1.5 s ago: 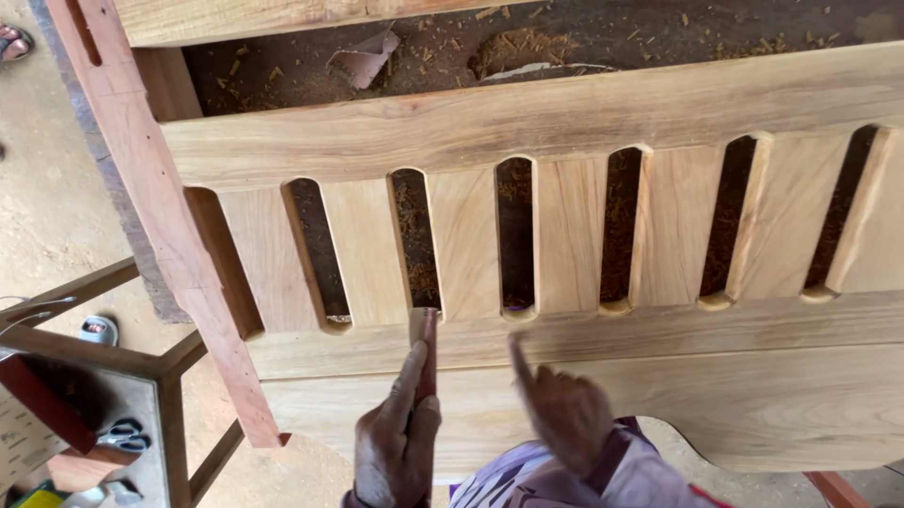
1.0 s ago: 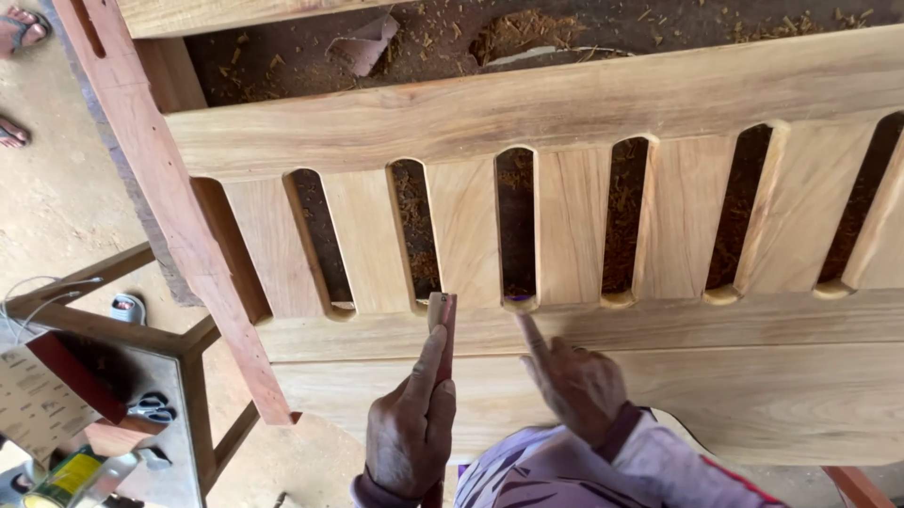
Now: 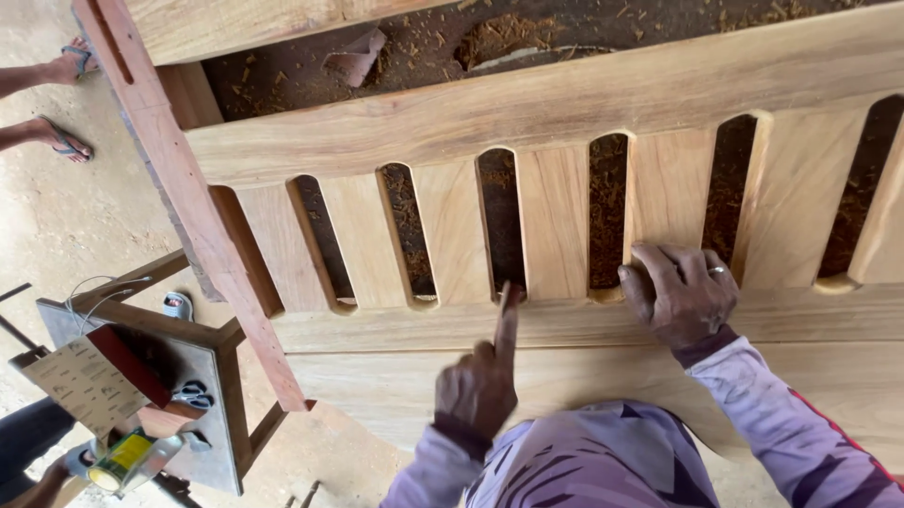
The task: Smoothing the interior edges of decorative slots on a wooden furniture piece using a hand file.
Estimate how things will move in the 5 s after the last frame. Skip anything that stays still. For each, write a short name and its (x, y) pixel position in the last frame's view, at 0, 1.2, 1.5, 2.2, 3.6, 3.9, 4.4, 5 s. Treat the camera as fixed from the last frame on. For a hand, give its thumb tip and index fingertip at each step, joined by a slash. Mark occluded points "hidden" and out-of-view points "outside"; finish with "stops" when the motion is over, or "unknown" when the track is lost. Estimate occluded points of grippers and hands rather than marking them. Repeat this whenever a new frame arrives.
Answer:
red sandpaper-wrapped hand file: (494, 370) (469, 376) (467, 361) (476, 356) (483, 333) (485, 312) (508, 348) (541, 371)
left hand: (495, 350)/(505, 303) (485, 346)/(509, 285) (490, 326)/(506, 290) (484, 325)/(508, 266) (497, 299)/(489, 299) (507, 289)/(496, 300) (513, 313)/(512, 307) (536, 341)/(506, 292)

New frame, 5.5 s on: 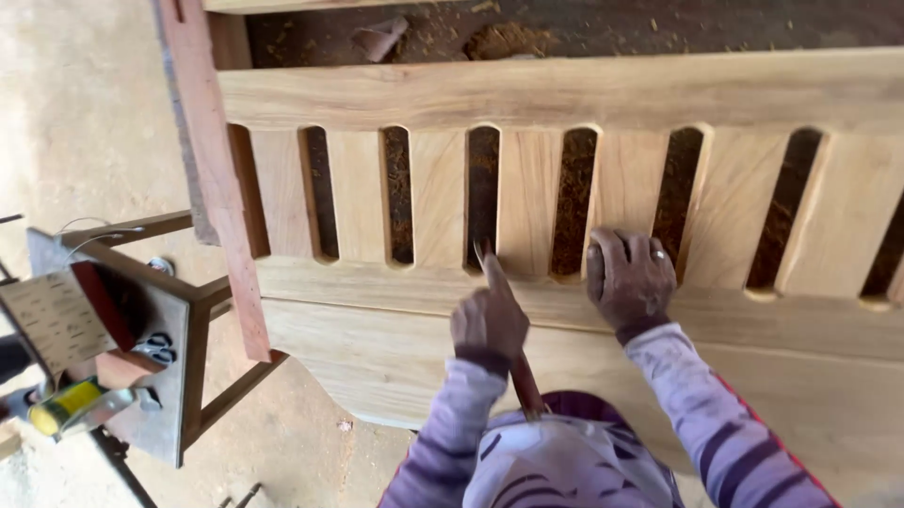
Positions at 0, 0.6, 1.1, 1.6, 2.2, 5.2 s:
red sandpaper-wrapped hand file: (510, 336) (470, 348) (463, 296) (458, 293) (469, 293) (460, 303)
left hand: (502, 306)/(482, 268) (481, 319)/(481, 265) (488, 274)/(479, 276) (482, 273)/(472, 280) (496, 272)/(483, 278) (484, 276)/(477, 280)
right hand: (591, 245)/(594, 234) (600, 244)/(625, 219) (595, 245)/(622, 222) (597, 243)/(622, 220) (599, 238)/(625, 216) (744, 62)/(741, 40)

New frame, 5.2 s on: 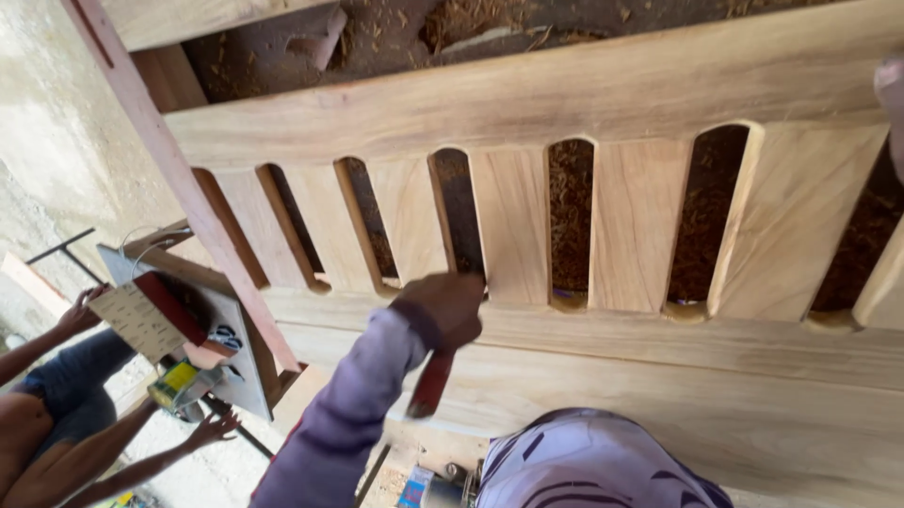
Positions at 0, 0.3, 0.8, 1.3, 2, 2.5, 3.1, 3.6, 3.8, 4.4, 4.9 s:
red sandpaper-wrapped hand file: (444, 350) (470, 378) (477, 396) (479, 381) (454, 401) (507, 374) (526, 365) (518, 384) (515, 350) (515, 363) (528, 370)
left hand: (469, 319)/(464, 318) (480, 329)/(480, 321) (480, 353)/(483, 330) (478, 346)/(481, 312) (462, 365)/(451, 304) (533, 341)/(547, 296) (535, 333)/(546, 281) (532, 355)/(553, 294) (535, 308)/(539, 278) (528, 323)/(547, 274) (537, 338)/(548, 291)
right hand: (831, 14)/outside (859, 119)/(861, 82) (676, 336)/(732, 293) (675, 323)/(770, 297) (673, 317)/(770, 291) (679, 316)/(771, 289) (680, 305)/(776, 272) (684, 305)/(779, 270) (677, 302)/(766, 268) (683, 303)/(781, 271) (680, 308)/(776, 274)

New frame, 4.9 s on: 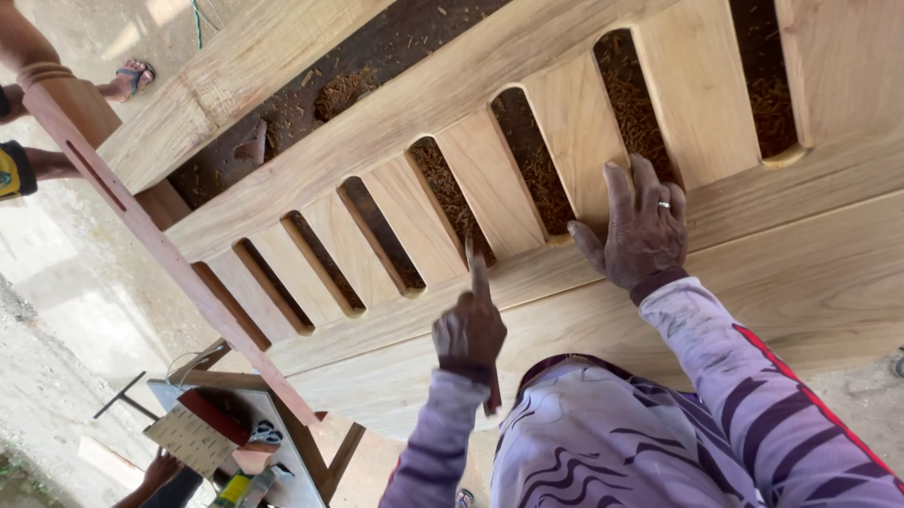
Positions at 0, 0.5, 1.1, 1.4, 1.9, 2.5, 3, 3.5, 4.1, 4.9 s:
red sandpaper-wrapped hand file: (482, 330) (473, 342) (454, 336) (451, 329) (446, 326) (454, 321) (447, 321) (458, 333) (467, 337) (513, 326)
left hand: (483, 303)/(471, 256) (475, 318)/(475, 273) (457, 313)/(476, 264) (458, 306)/(475, 257) (458, 294)/(476, 257) (462, 289)/(479, 253) (458, 293)/(476, 250) (466, 300)/(478, 259) (476, 297)/(485, 264) (501, 283)/(492, 247)
right hand: (573, 228)/(613, 167) (575, 225)/(617, 163) (574, 225)/(615, 162) (573, 224)/(616, 163) (575, 224)/(616, 163) (574, 223)/(615, 161) (574, 223)/(615, 162) (575, 219)/(618, 159) (581, 219)/(621, 157) (591, 223)/(634, 163)

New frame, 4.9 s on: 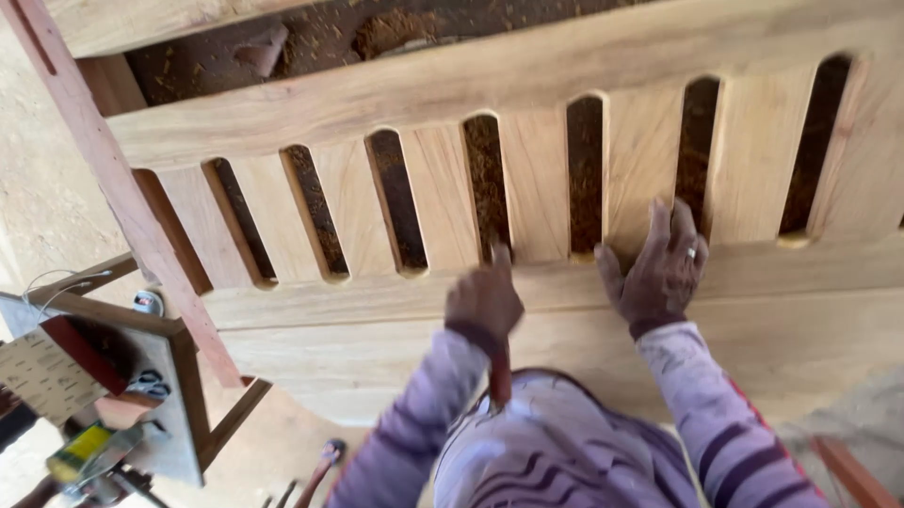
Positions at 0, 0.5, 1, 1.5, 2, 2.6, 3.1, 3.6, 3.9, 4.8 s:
red sandpaper-wrapped hand file: (499, 330) (516, 347) (532, 354) (540, 352) (550, 331) (556, 326) (510, 345) (538, 351) (502, 352) (456, 357)
left hand: (497, 285)/(494, 248) (514, 301)/(499, 265) (535, 324)/(507, 269) (537, 315)/(505, 267) (535, 288)/(499, 252) (541, 287)/(499, 256) (515, 313)/(505, 322) (536, 320)/(510, 273) (507, 312)/(499, 270) (478, 320)/(491, 260)

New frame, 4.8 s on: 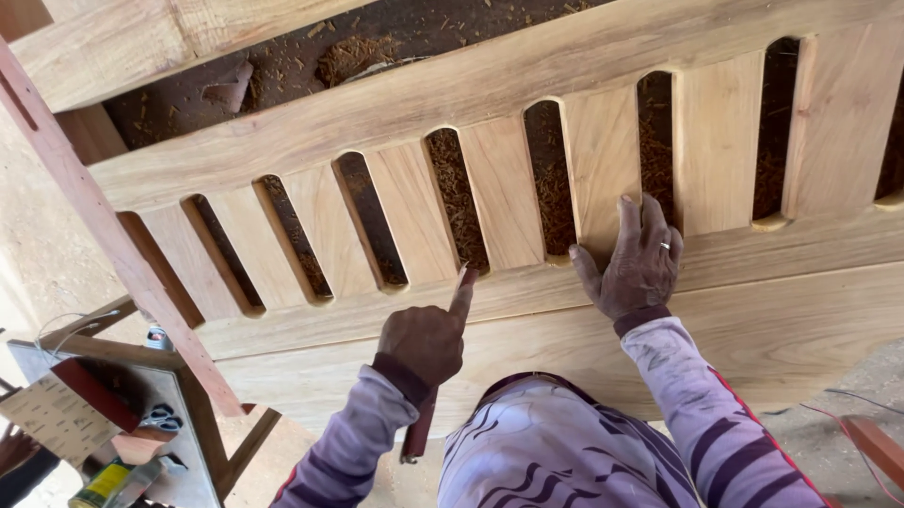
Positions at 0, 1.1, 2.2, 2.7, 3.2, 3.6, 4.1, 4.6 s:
red sandpaper-wrapped hand file: (438, 367) (454, 363) (443, 332) (412, 357) (410, 340) (431, 351) (441, 356) (445, 346)
left hand: (458, 328)/(465, 267) (456, 342)/(464, 292) (452, 304)/(465, 256) (427, 314)/(436, 247) (440, 301)/(456, 262) (449, 311)/(454, 288) (455, 321)/(461, 258) (466, 300)/(456, 269)

